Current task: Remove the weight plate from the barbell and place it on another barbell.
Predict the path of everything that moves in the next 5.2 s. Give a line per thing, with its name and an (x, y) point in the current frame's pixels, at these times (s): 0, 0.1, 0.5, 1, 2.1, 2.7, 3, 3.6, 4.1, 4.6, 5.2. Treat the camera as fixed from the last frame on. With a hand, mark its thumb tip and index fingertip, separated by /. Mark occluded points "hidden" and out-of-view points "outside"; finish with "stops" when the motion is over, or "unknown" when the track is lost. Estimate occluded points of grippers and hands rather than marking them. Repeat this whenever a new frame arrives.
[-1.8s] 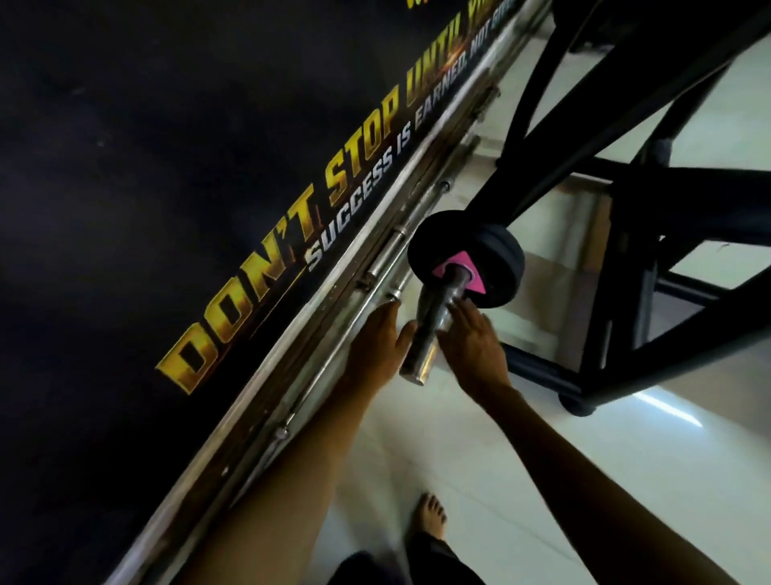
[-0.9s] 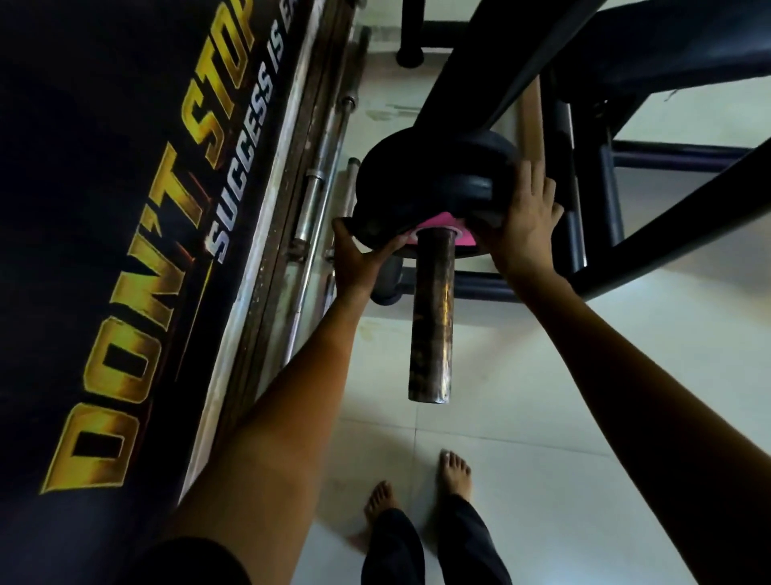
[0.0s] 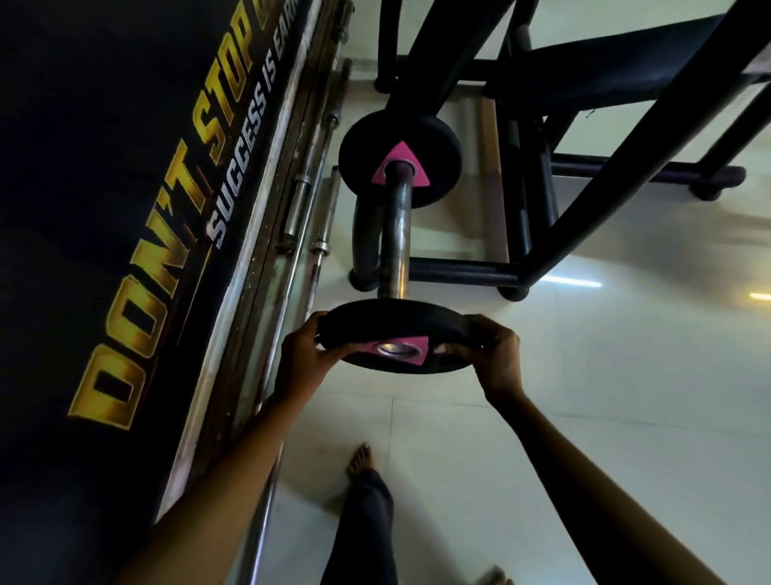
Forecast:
black weight plate with pink triangle: (398, 339) (415, 358) outside hidden hidden outside outside outside outside stops
left hand: (361, 339)/(341, 317) (378, 364)/(351, 338) outside/(651, 578) unknown
right hand: (440, 351)/(450, 327) (460, 369)/(475, 343) outside unknown

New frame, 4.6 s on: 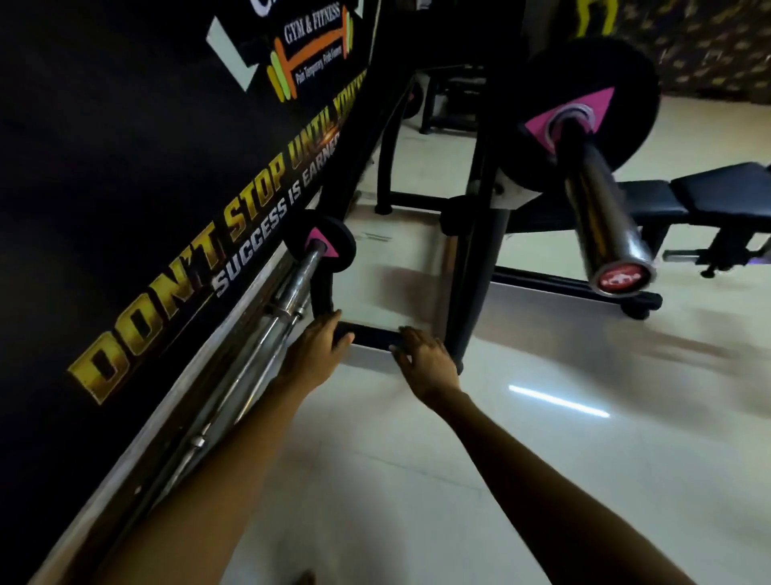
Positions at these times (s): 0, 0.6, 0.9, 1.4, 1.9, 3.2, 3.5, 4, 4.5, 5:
black weight plate with pink triangle: (320, 242) (320, 242) (320, 242) (322, 238) (303, 277) (304, 316) (364, 330) (620, 307) (619, 267) (610, 209)
left hand: (349, 333)/(339, 308) (272, 266)/(272, 260) (300, 256)/(296, 253) (301, 233)/(304, 233) (276, 269)/(282, 269) (254, 286)/(270, 281) (292, 282)/(310, 274) (557, 252)/(530, 251) (577, 231)/(539, 236) (558, 178)/(545, 125)
right hand: (395, 344)/(404, 322) (302, 291)/(316, 282) (316, 250)/(340, 236) (331, 235)/(343, 231) (314, 277)/(324, 269) (337, 317)/(350, 308) (416, 345)/(435, 341) (752, 309)/outside (739, 244)/(757, 232) (703, 156)/outside

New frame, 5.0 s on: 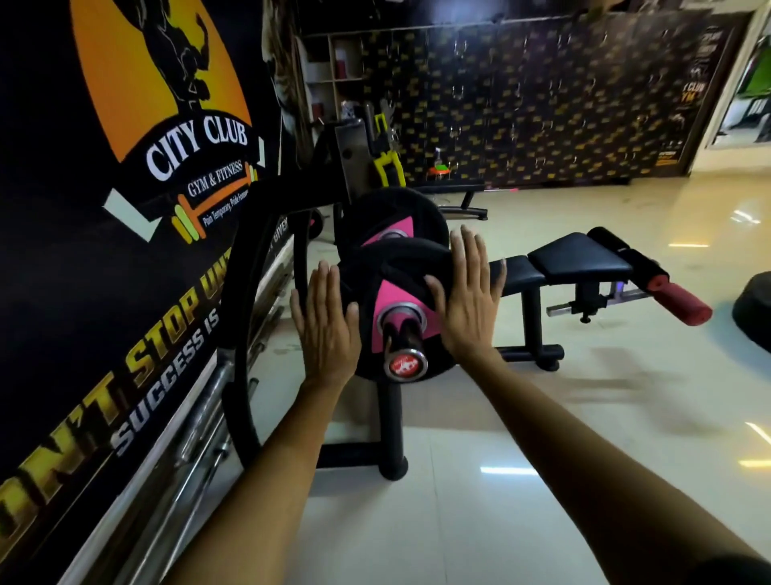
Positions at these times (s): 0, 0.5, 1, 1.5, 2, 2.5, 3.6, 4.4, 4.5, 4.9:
black weight plate with pink triangle: (400, 311) (395, 267) (394, 249) (396, 250) (396, 249) hidden hidden hidden hidden hidden
left hand: (350, 298)/(328, 264) (360, 245)/(339, 216) (369, 226)/(347, 199) (365, 239)/(343, 215) (467, 383)/(448, 358) outside/(753, 425) outside (745, 215)/(731, 213) (726, 210)/(712, 209) (656, 190)/(643, 190)
right hand: (430, 270)/(460, 228) (416, 244)/(441, 213) (415, 221)/(434, 201) (422, 237)/(438, 208) (523, 389)/(540, 369) outside outside (759, 213)/(757, 212) (737, 208)/(735, 207) (662, 189)/(656, 189)

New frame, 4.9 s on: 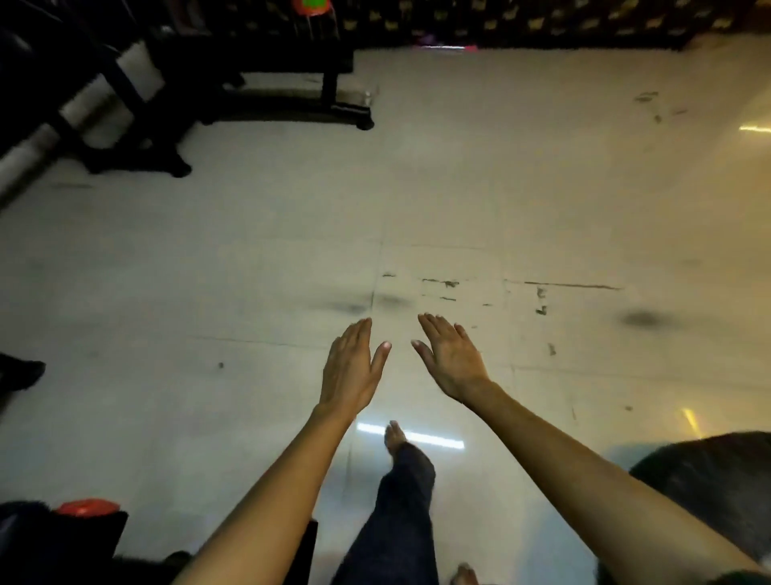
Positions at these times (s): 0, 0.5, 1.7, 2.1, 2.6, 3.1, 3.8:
left hand: (386, 340)/(367, 315) (258, 171)/(243, 168) outside outside outside outside outside
right hand: (415, 337)/(421, 311) (275, 161)/(274, 149) outside outside outside outside outside

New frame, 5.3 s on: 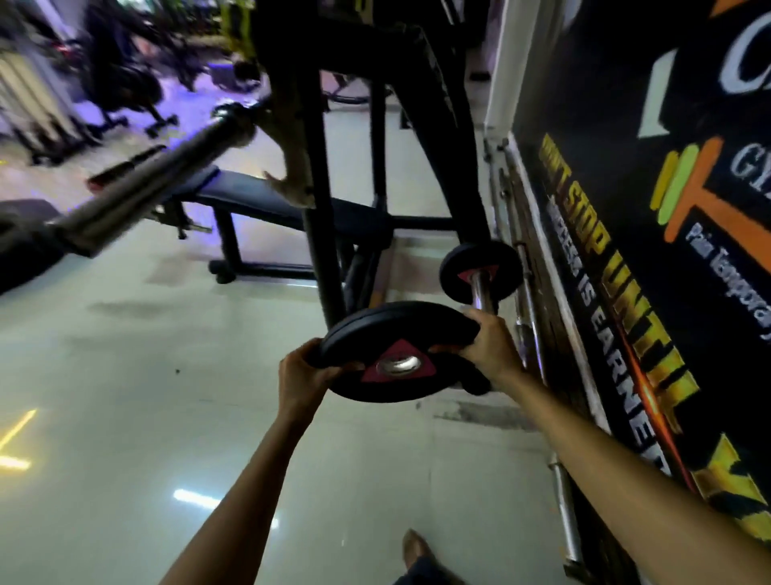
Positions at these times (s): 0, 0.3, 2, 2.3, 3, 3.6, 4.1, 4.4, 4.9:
black weight plate with dark red triangle: (398, 356) (265, 352) (168, 163) (189, 149) (229, 124) (228, 112) stops
left hand: (363, 367)/(344, 357) (202, 380)/(187, 364) (147, 147)/(93, 93) unknown
right hand: (426, 347)/(450, 331) (287, 340)/(311, 305) (186, 154)/(183, 108) unknown

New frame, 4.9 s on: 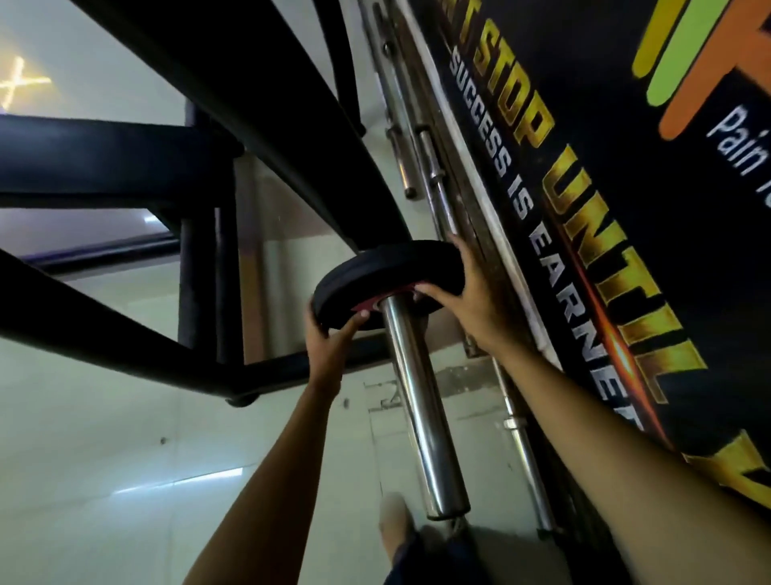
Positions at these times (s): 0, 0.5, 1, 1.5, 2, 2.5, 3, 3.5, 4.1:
black weight plate with dark red triangle: (389, 287) (403, 318) (448, 509) outside hidden hidden hidden hidden hidden
left hand: (365, 315)/(333, 296) (363, 351)/(342, 323) (401, 556)/(372, 510) outside unknown
right hand: (416, 287)/(447, 234) (435, 319)/(452, 287) (501, 552)/(527, 503) outside unknown

